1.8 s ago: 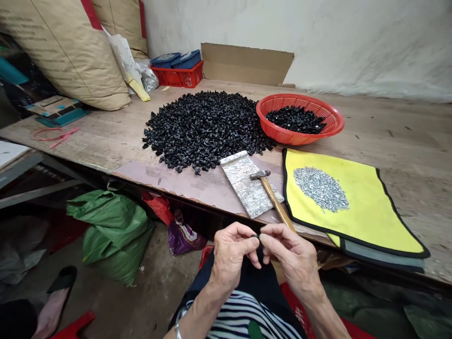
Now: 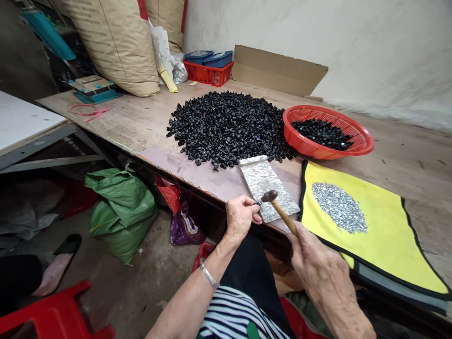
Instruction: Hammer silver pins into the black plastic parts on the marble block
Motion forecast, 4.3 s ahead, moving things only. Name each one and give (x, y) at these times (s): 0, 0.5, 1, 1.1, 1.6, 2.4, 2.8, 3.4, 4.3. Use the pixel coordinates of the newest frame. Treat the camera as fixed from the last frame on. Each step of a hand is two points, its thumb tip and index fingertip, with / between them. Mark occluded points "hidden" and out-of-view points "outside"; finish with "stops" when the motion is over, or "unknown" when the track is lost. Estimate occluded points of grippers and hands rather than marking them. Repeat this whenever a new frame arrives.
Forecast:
wooden-handled hammer: (288, 222) (307, 220) (294, 216) (302, 219) (282, 217) (282, 200) (290, 211) stops
small black plastic part: (256, 203) (255, 203) (256, 203) (257, 204) (257, 204) (250, 211) (256, 223) (250, 230) hidden
left hand: (259, 207)/(257, 207) (258, 206)/(256, 206) (259, 206)/(256, 207) (259, 206)/(256, 207) (257, 206)/(255, 207) (249, 211)/(244, 214) (252, 224)/(250, 222) (247, 224)/(245, 226) (261, 256)/(261, 252)
right hand: (295, 235)/(293, 222) (298, 232)/(301, 217) (299, 235)/(303, 213) (295, 232)/(298, 212) (287, 233)/(288, 214) (289, 207)/(288, 213) (258, 225)/(251, 223) (255, 229)/(248, 226) (348, 137)/(356, 129)

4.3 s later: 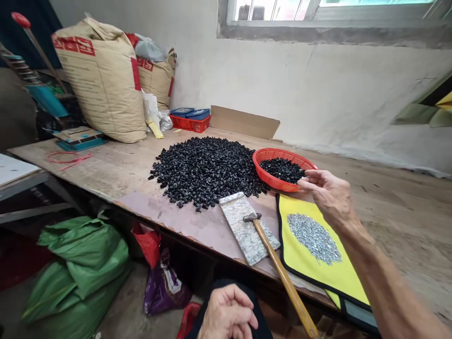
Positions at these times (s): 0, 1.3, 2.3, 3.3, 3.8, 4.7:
wooden-handled hammer: (273, 254) (273, 254) (273, 254) (273, 254) (273, 254) (279, 267)
small black plastic part: hidden (200, 206) (260, 267) (244, 269) (249, 273) (249, 263)
tiny silver pin: hidden hidden (271, 262) (247, 267) (251, 270) (251, 259)
left hand: (250, 313)/(249, 308) (203, 208)/(196, 207) (265, 271)/(255, 265) (251, 271)/(244, 271) (251, 274)/(249, 274) (252, 259)/(247, 261)
right hand: (298, 182)/(303, 175) (306, 258)/(300, 257) (284, 267)/(279, 271) (249, 267)/(250, 267) (251, 270)/(254, 275) (268, 261)/(274, 258)

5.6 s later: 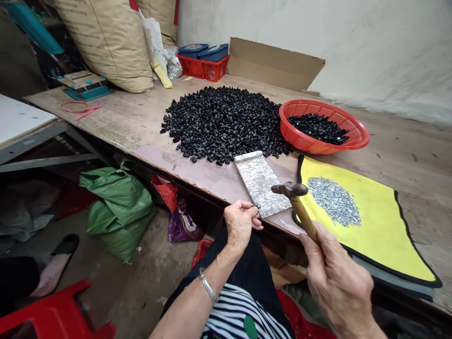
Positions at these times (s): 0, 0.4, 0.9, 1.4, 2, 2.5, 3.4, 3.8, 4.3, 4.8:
wooden-handled hammer: (308, 226) (308, 229) (285, 226) (282, 228) (288, 208) (278, 195) (284, 210) stops
small black plastic part: hidden hidden hidden hidden hidden hidden hidden hidden (218, 160) (251, 190)
left hand: (260, 206)/(255, 209) (259, 206)/(256, 209) (258, 207)/(256, 210) (258, 207)/(257, 210) (257, 206)/(254, 209) (246, 205)/(244, 207) (255, 213)/(253, 213) (217, 162)/(217, 160) (220, 165)/(220, 165) (249, 183)/(247, 189)
right hand: (298, 237)/(300, 217) (299, 239)/(302, 218) (289, 239)/(289, 221) (292, 239)/(295, 223) (288, 214)/(288, 209) (275, 202)/(270, 202) (318, 133)/(311, 145) (309, 195)/(309, 195) (323, 201)/(320, 203) (329, 198)/(330, 199)

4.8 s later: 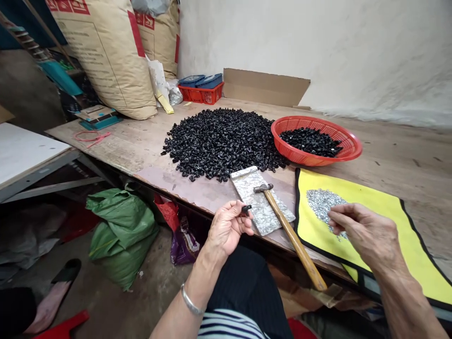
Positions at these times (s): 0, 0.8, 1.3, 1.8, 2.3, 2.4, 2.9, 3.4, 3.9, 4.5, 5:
wooden-handled hammer: (287, 227) (287, 227) (287, 227) (287, 227) (285, 235) (292, 232) (289, 229) (276, 232) (276, 231) (271, 233) (266, 233)
small black plastic part: (246, 208) (262, 228) (261, 230) (259, 232) (251, 214) (250, 213) stops
tiny silver pin: (328, 214) (265, 225) (263, 229) (262, 231) (253, 213) (253, 212) (252, 212) hidden hidden hidden hidden
left hand: (243, 202)/(243, 207) (261, 216)/(261, 227) (265, 232)/(261, 230) (263, 233)/(258, 232) (255, 216)/(248, 214) (255, 215)/(248, 213) (254, 216)/(248, 215) stops
right hand: (328, 212)/(329, 214) (266, 225)/(267, 223) (263, 228)/(266, 227) (264, 229)/(265, 228) (274, 219)/(281, 221) (275, 220)/(282, 225) (280, 233)/(284, 241) (281, 237)/(279, 231) (280, 240)/(279, 232) (277, 242)/(278, 233) (276, 243)/(280, 229)

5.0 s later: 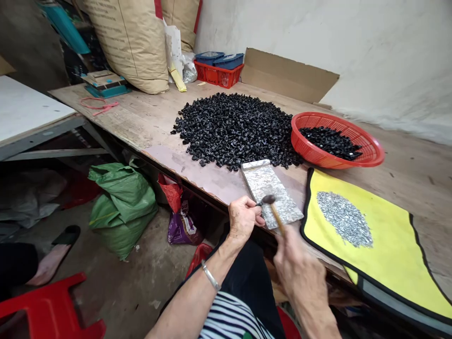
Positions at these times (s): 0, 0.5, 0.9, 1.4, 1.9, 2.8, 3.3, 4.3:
wooden-handled hammer: (281, 227) (294, 209) (300, 213) stops
small black plastic part: (258, 205) (253, 210) (255, 215) (262, 218) (265, 223) hidden hidden hidden
small black plastic part: hidden hidden hidden hidden hidden hidden (230, 166) (254, 203)
left hand: (263, 209)/(259, 209) (256, 210)/(249, 212) (254, 213)/(249, 215) (259, 221)/(265, 227) (260, 226)/(270, 236) (238, 216)/(237, 217) (231, 168)/(230, 161) (254, 199)/(254, 199)
right hand: (288, 237)/(291, 225) (292, 208)/(291, 210) (266, 217)/(260, 218) (269, 224)/(265, 218) (266, 225)/(263, 222) (330, 180)/(336, 182) (342, 209)/(339, 213) unknown

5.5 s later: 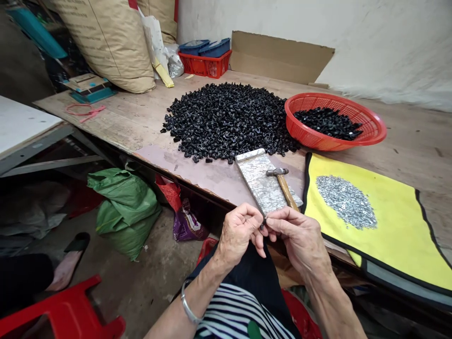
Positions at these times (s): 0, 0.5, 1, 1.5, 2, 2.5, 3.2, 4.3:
wooden-handled hammer: (290, 200) (290, 200) (298, 217) (286, 212) (275, 209) (292, 210) (294, 215) (286, 204)
small black plastic part: (263, 222) (265, 216) (255, 195) (252, 194) (252, 194) (252, 195) (252, 196) (247, 199)
tiny silver pin: (266, 218) (266, 215) (257, 192) (255, 192) (255, 191) hidden hidden hidden
left hand: (264, 216)/(263, 220) (268, 215)/(264, 217) (258, 192)/(252, 193) (254, 194)/(251, 195) (253, 195)/(251, 196) (254, 195)/(251, 197) (254, 196)/(252, 197) (247, 197)/(243, 201)
right hand: (266, 220)/(269, 224) (270, 214)/(272, 214) (285, 211)/(292, 212) (284, 219)/(284, 219) (284, 221)/(284, 212) (288, 223)/(291, 207) (289, 222)/(294, 208) (289, 204)/(287, 203)

